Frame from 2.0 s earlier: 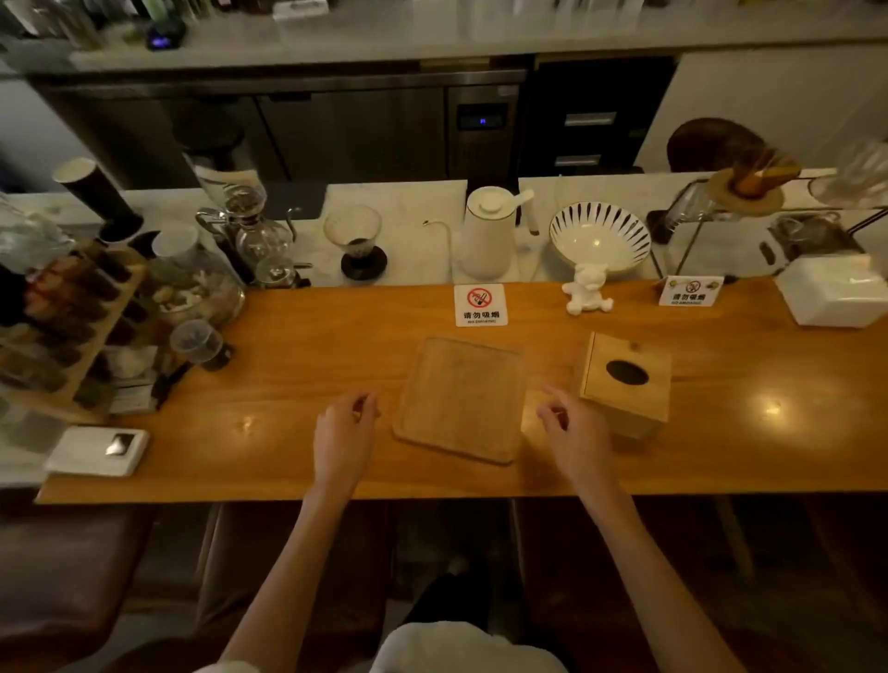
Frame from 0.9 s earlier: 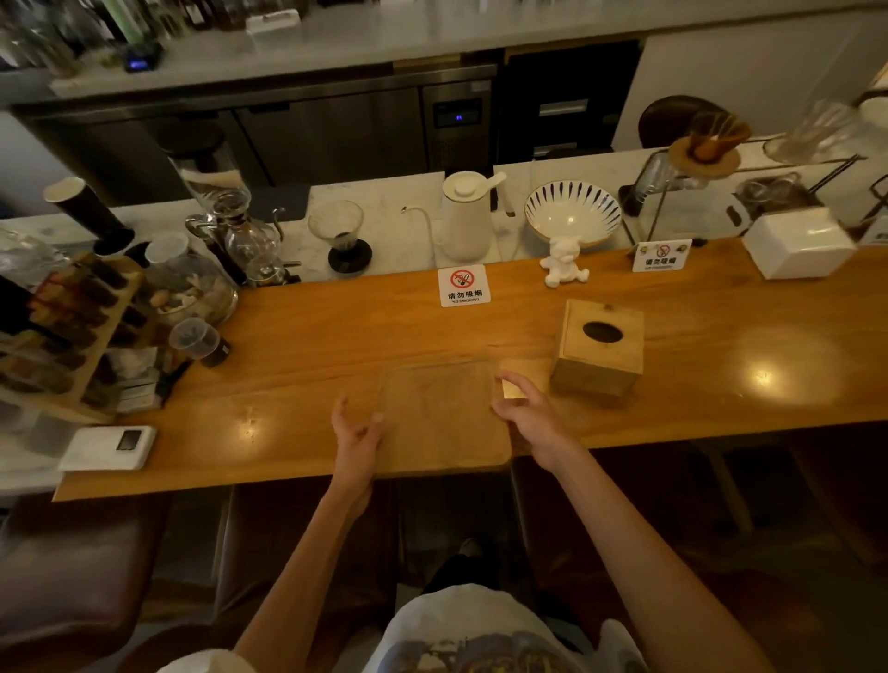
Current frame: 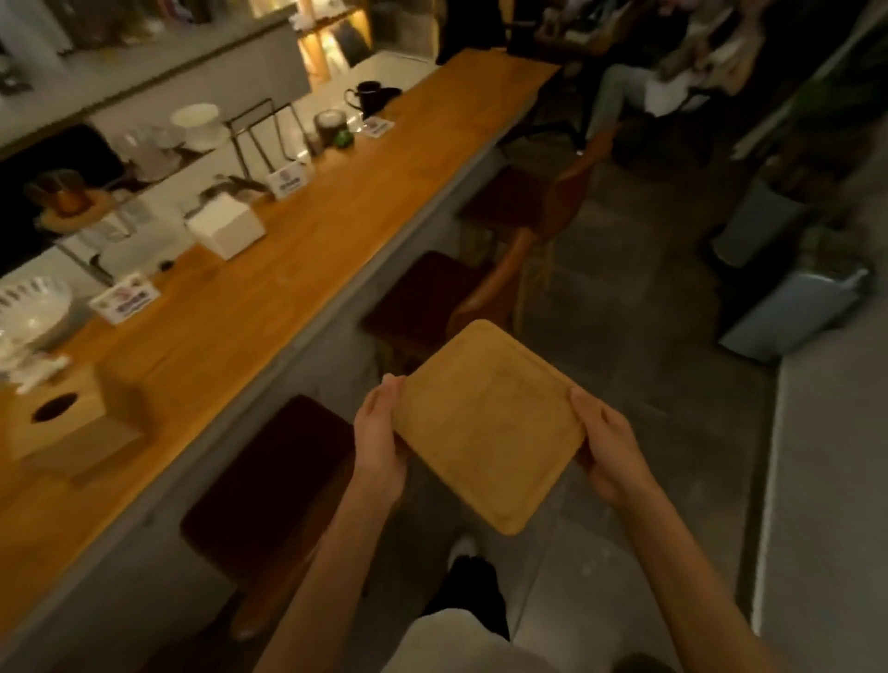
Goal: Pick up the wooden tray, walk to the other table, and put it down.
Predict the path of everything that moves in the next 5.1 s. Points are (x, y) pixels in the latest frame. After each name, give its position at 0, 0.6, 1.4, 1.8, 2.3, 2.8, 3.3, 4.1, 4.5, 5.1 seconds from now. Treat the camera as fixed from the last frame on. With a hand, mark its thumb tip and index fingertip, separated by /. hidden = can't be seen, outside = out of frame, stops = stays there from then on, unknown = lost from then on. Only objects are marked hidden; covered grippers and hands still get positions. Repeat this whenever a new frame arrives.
square wooden tray: (490, 423) (601, 206) (663, 71) (633, 17) outside outside outside outside (347, 14) (378, 16)
left hand: (397, 377)/(414, 379) (567, 188)/(542, 195) (638, 61)/(625, 71) (630, 7)/(607, 21) outside/(581, 3) outside outside outside/(381, 3) (360, 2)/(374, 9) (386, 6)/(399, 10)
right hand: (570, 390)/(554, 398) (659, 212)/(647, 216) (691, 53)/(681, 69) (652, 15)/(645, 25) outside outside outside outside (319, 15)/(318, 24) (356, 10)/(358, 28)

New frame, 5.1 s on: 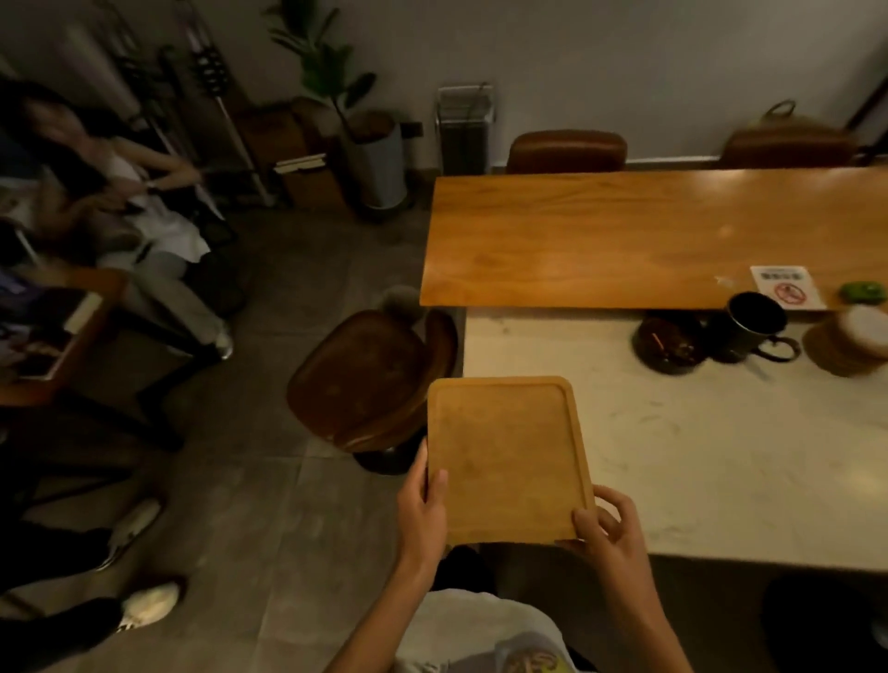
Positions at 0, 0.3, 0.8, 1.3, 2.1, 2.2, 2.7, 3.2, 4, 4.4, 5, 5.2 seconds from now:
square wooden tray: (506, 459) (507, 415) (518, 391) (516, 371) (516, 364) stops
left hand: (440, 468)/(425, 437) (447, 418)/(436, 393) (462, 397)/(455, 379) (483, 361)/(463, 362) (486, 361)/(463, 355) (485, 369)/(461, 348) (494, 416)/(474, 362) (490, 413)/(473, 360) (485, 410)/(473, 355) (486, 411)/(472, 359) stops
right hand: (571, 498)/(584, 487) (563, 430)/(568, 408) (571, 398)/(569, 390) (562, 374)/(572, 369) (560, 356)/(574, 359) (547, 372)/(578, 358) (547, 408)/(561, 374) (548, 403)/(561, 374) (548, 405)/(561, 373) (550, 406)/(562, 375) stops

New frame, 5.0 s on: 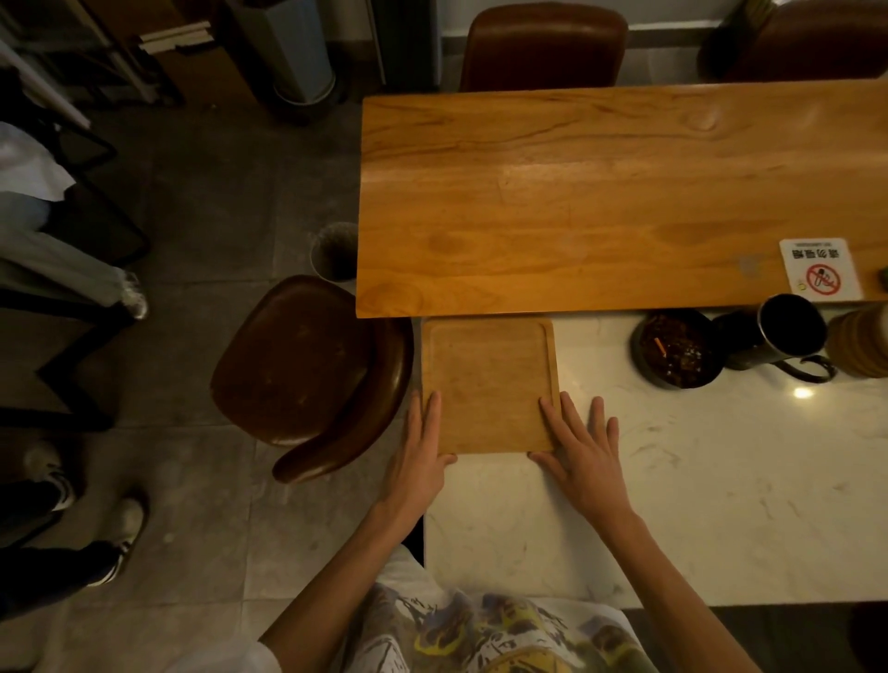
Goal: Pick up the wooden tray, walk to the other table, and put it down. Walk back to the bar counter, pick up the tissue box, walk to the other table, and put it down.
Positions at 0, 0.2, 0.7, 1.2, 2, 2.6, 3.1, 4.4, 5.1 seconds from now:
left hand: (455, 452)/(432, 388) (456, 452)/(433, 397) (454, 454)/(435, 400) (375, 405)/(375, 434) (87, 586)/(113, 578) outside outside outside outside
right hand: (532, 450)/(547, 399) (534, 449)/(550, 405) (538, 451)/(550, 406) (620, 480)/(633, 526) (261, 604)/(267, 620) outside (3, 79)/(41, 80) outside outside

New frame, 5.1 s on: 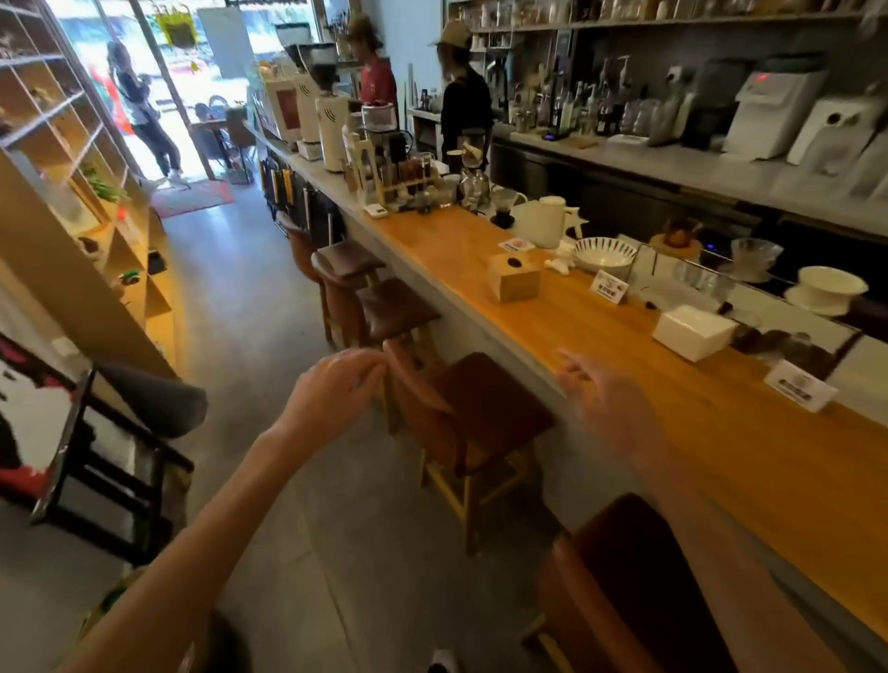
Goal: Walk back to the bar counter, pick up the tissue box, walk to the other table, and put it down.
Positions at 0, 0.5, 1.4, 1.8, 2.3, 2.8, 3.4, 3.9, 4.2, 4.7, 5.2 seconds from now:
wooden tissue box: (513, 276) (513, 276) (512, 273) (491, 251) (389, 271) (421, 370) outside hidden hidden hidden hidden
left hand: (381, 368)/(391, 365) (399, 233)/(408, 235) (501, 247)/(505, 259) (478, 225)/(485, 240) (373, 246)/(390, 252) (409, 323)/(431, 336) outside unknown
right hand: (553, 372)/(557, 350) (474, 248)/(491, 246) (523, 257)/(543, 269) (498, 236)/(520, 244) (384, 254)/(406, 254) (396, 371)/(413, 392) outside unknown

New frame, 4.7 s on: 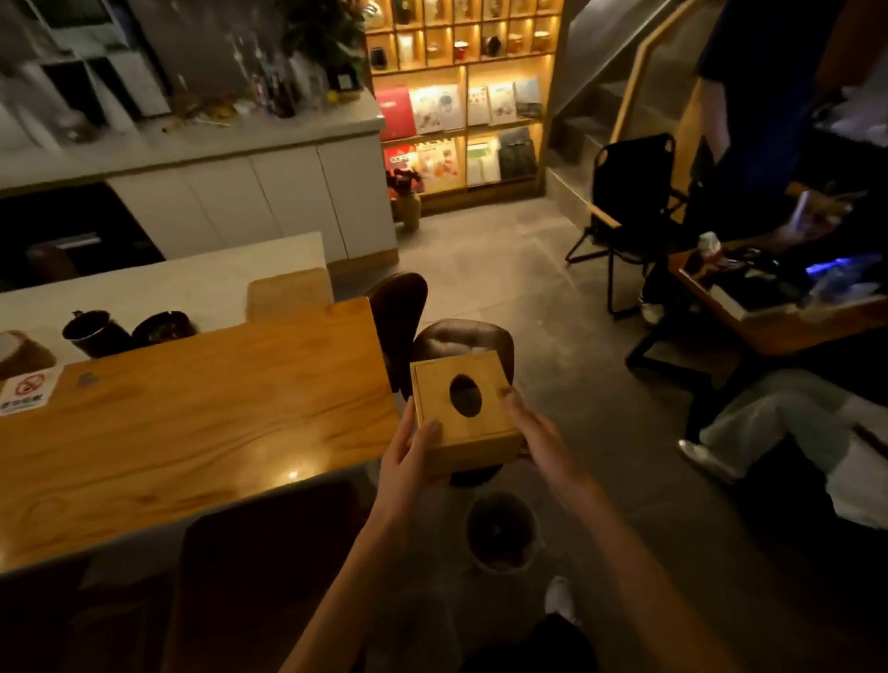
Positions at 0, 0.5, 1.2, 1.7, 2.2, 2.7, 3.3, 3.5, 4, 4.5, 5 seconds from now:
wooden tissue box: (465, 409) (521, 239) (446, 155) (364, 139) (301, 161) (275, 185) (250, 210) (257, 220) (288, 229) (291, 230) (295, 240)
left hand: (444, 422)/(420, 393) (512, 238)/(487, 246) (443, 153)/(425, 165) (373, 123)/(348, 153) (305, 148)/(307, 164) (244, 182)/(249, 194) (271, 191)/(287, 220) (270, 198)/(286, 226) (297, 212)/(308, 242) (304, 217)/(301, 238) (310, 228)/(324, 258)
right hand: (510, 399)/(495, 393) (575, 209)/(555, 223) (454, 139)/(449, 151) (365, 123)/(362, 146) (289, 144)/(289, 167) (258, 174)/(261, 192) (233, 194)/(249, 226) (239, 206)/(252, 239) (255, 227)/(278, 245) (254, 232)/(282, 239) (260, 234)/(284, 240)

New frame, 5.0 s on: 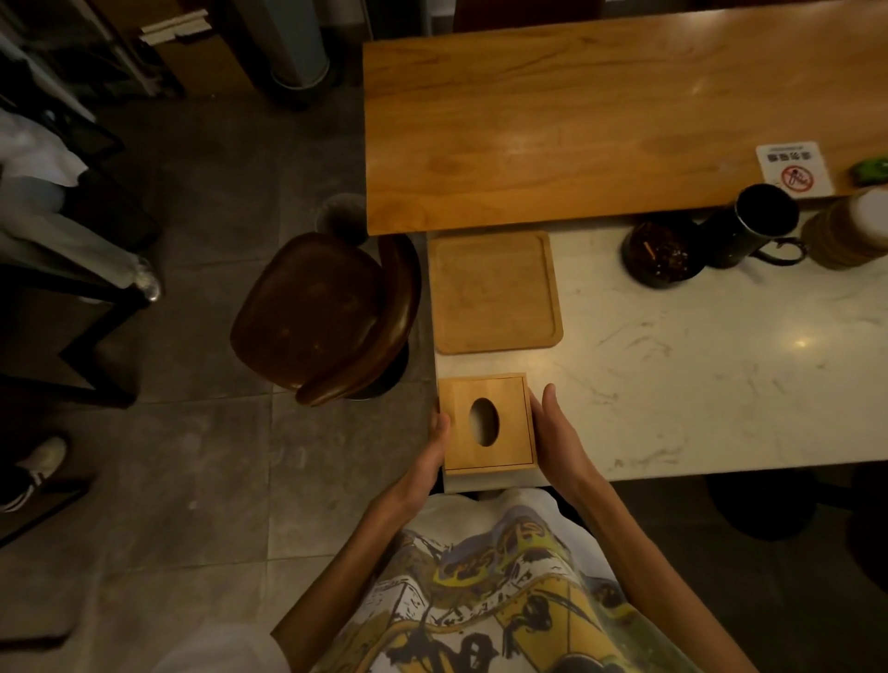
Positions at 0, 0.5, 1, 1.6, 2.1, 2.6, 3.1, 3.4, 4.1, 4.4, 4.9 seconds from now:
left hand: (447, 421)/(442, 417) (464, 418)/(448, 394) (483, 459)/(440, 399) (482, 474)/(445, 404) (470, 477)/(447, 409) (476, 477)/(439, 398) (464, 461)/(435, 409) (456, 460)/(466, 437) (465, 472)/(455, 436) (456, 466)/(432, 410) (454, 456)/(445, 407)
right hand: (543, 387)/(498, 385) (541, 389)/(498, 388) (515, 431)/(534, 391) (519, 465)/(528, 413) (522, 471)/(525, 416) (509, 481)/(532, 417) (513, 484)/(541, 426) (522, 485)/(532, 440) (513, 486)/(530, 435) (536, 463)/(547, 418) (507, 448)/(517, 409)

